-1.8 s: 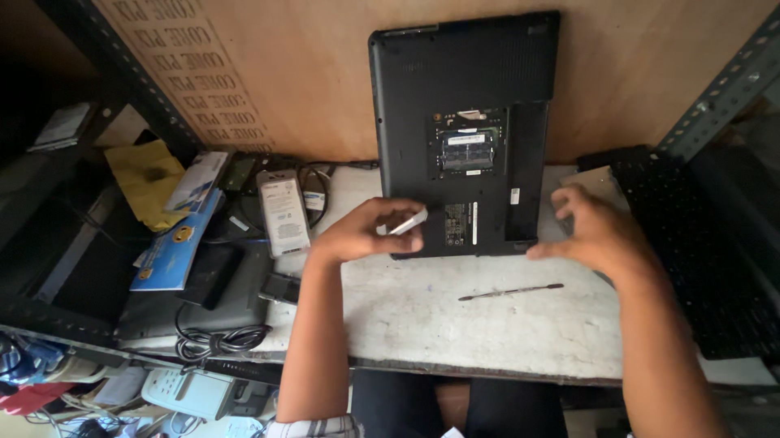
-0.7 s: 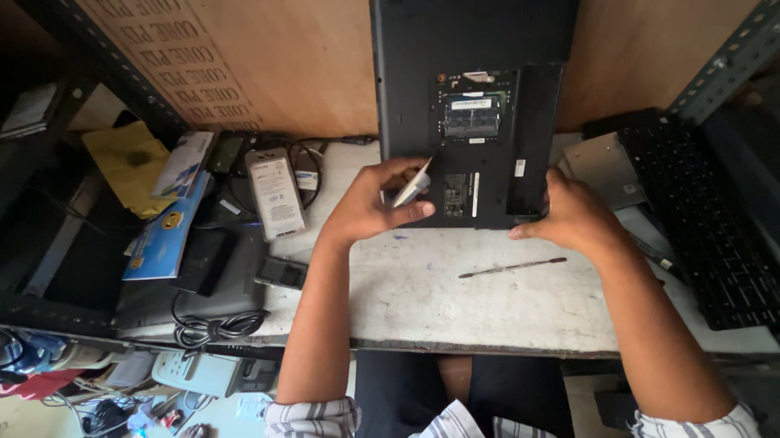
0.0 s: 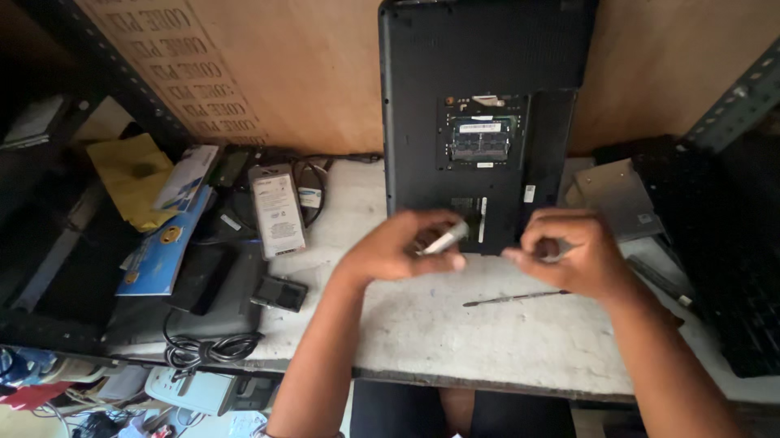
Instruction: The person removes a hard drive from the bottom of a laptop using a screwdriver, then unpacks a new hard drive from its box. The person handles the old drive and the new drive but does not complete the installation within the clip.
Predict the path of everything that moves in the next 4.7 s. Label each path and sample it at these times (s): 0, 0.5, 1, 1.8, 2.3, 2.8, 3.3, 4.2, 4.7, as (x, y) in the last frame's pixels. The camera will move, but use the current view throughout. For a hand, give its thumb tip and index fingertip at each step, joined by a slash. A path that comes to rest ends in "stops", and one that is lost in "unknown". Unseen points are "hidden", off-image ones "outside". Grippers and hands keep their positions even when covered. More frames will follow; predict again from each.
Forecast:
teal hard drive with white label: (444, 240) (452, 244) (454, 257) (463, 250) (466, 256) (465, 243) (468, 240) (483, 232) (484, 239)
dark screwdriver with green cap: hidden (654, 286) (654, 286) (654, 286) (620, 273) (545, 316) (521, 307) (534, 293) (529, 300)
left hand: (461, 270)/(462, 227) (471, 273)/(469, 229) (472, 290)/(477, 238) (464, 303)/(479, 230) (473, 309)/(480, 234) (484, 287)/(466, 211) (491, 285)/(464, 195) (504, 265)/(471, 185) (502, 266)/(471, 189)
right hand: (508, 257)/(533, 261) (500, 261)/(496, 240) (573, 148)/(564, 129) (533, 256)/(536, 224) (611, 286)/(631, 273) (542, 323)/(541, 306) (517, 320)/(513, 295) (540, 305)/(531, 280) (538, 296)/(506, 301)

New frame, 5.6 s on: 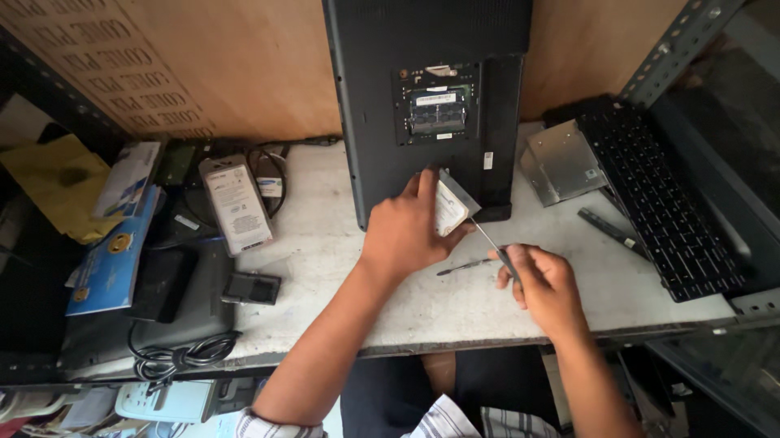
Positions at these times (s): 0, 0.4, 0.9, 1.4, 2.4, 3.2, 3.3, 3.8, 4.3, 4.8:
teal hard drive with white label: (450, 206) (450, 205) (454, 212) (486, 242) (487, 233) (485, 233) (485, 233) (484, 231) (487, 235) (490, 237)
dark screwdriver with green cap: (503, 258) (502, 256) (514, 266) (554, 289) (550, 281) (546, 278) (548, 282) (544, 279) (534, 253) (533, 251)
left hand: (471, 227)/(432, 166) (471, 229)/(428, 168) (469, 236)/(436, 168) (505, 267)/(474, 208) (508, 255)/(464, 200) (506, 254)/(461, 199) (508, 253)/(464, 198) (504, 252)/(459, 200) (506, 258)/(463, 200) (509, 262)/(465, 211)
right hand: (508, 254)/(495, 254) (506, 257)/(494, 255) (498, 274)/(509, 255) (560, 285)/(553, 265) (545, 291)/(543, 262) (542, 288)/(539, 269) (538, 293)/(539, 268) (548, 288)/(540, 274) (513, 258)/(512, 265) (511, 255)/(515, 253)

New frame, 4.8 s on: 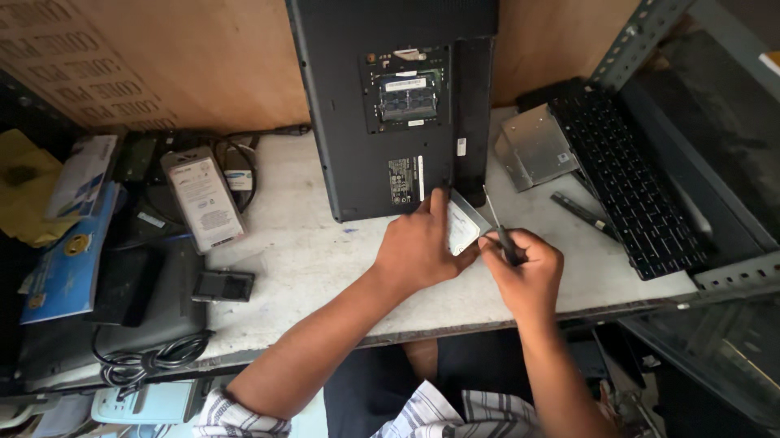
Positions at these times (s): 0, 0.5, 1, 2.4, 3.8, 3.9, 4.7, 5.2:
teal hard drive with white label: (461, 224) (460, 225) (461, 223) (422, 231) (428, 231) stops
dark screwdriver with green cap: (502, 236) (496, 237) (506, 238) (507, 252) (509, 260) (497, 260) (502, 256) (498, 254)
left hand: (479, 248)/(436, 199) (479, 247)/(436, 193) (477, 249)/(436, 197) (449, 205)/(434, 188) (455, 213)/(429, 189) (459, 216)/(433, 189) stops
right hand: (482, 241)/(486, 239) (482, 241)/(487, 237) (488, 243)/(494, 238) (509, 261)/(499, 243) (503, 253)/(497, 240) (497, 256)/(479, 261) (502, 267)/(500, 251) (504, 258)/(491, 255)

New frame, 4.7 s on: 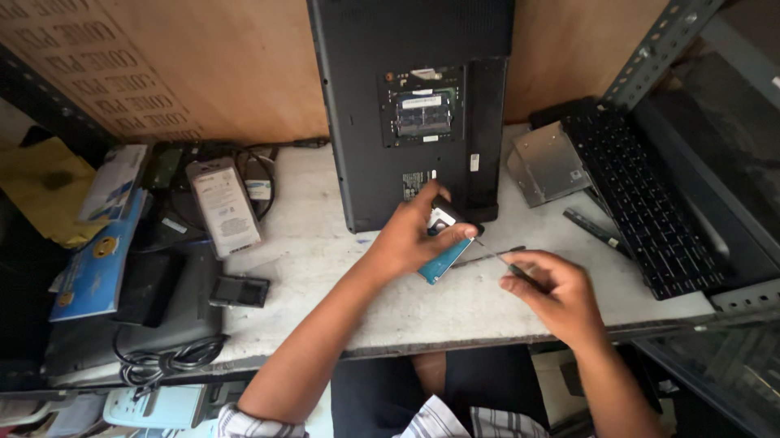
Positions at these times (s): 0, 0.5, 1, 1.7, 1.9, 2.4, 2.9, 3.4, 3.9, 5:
dark screwdriver with green cap: (514, 269) (509, 267) (535, 269) (522, 274) (536, 267) (542, 273) stops
black laptop keyboard with silver back: (642, 201) (642, 201) (642, 201) (642, 201) (642, 201) (668, 206) (680, 201) (669, 166) (702, 45) (539, 63)
left hand: (476, 233)/(449, 206) (473, 231)/(447, 206) (459, 237)/(446, 193) (214, 231)/(184, 231) (312, 228)/(291, 221) (403, 179)/(391, 170) (401, 174)/(392, 174) (400, 173)/(391, 173) (396, 173)/(387, 176) (394, 169)/(385, 173)
right hand: (514, 281)/(512, 264) (516, 272)/(503, 269) (515, 277)/(525, 262) (500, 277)/(515, 256) (535, 250)/(542, 246) (559, 205)/(565, 129) (600, 189)/(588, 140) (632, 147)/(626, 106) (692, 84)/(737, 71) (633, 99)/(633, 97)

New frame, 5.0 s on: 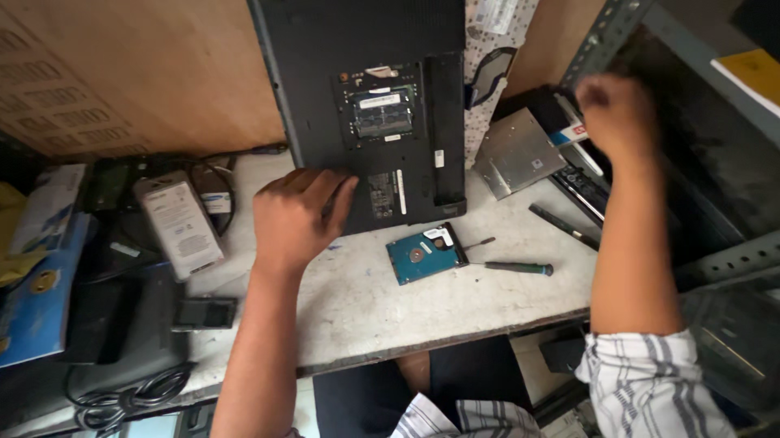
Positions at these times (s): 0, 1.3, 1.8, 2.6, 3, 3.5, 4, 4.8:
blue and white SSD box: (570, 134) (601, 82) (499, 163) (414, 206) (410, 210) (413, 201) (411, 199) (425, 197)
left hand: (349, 180)/(340, 184) (353, 185)/(342, 186) (395, 213)/(392, 192) (396, 210)/(400, 183) (389, 206)/(385, 189) (380, 204)/(369, 191) (376, 208)/(380, 184) (378, 204)/(371, 204)
right hand: (580, 92)/(580, 90) (622, 92)/(630, 72) (533, 129)/(538, 112) (428, 201)/(430, 174) (420, 216)/(426, 165) (420, 220)/(425, 200) (437, 193)/(443, 179) (435, 207)/(451, 189)

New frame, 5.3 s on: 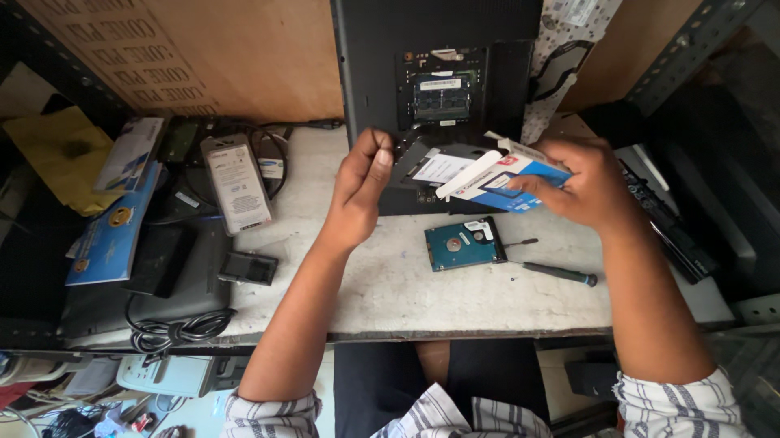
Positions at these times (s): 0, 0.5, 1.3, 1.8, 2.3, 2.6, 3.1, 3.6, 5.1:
blue and white SSD box: (506, 178) (501, 186) (601, 154) (650, 182) (648, 183) (646, 181) (587, 114) (506, 140) (522, 131)
black SSD with white label: (436, 163) (433, 155) (427, 162) (432, 172) (439, 180) (441, 184) (456, 185) (449, 180) (465, 185)
left hand: (388, 150)/(389, 160) (417, 162)/(413, 149) (401, 150)/(399, 134) (407, 158)/(408, 146) (416, 162)/(421, 152) (418, 161)/(423, 150) (425, 167)/(434, 163) (422, 165)/(427, 161) (438, 182)/(436, 167)
right hand: (512, 184)/(528, 171) (509, 189)/(514, 175) (614, 146)/(634, 130) (663, 175)/(685, 156) (634, 152)/(669, 149) (609, 176)/(661, 153) (553, 150)/(600, 98) (477, 186)/(483, 184) (489, 192)/(498, 173)

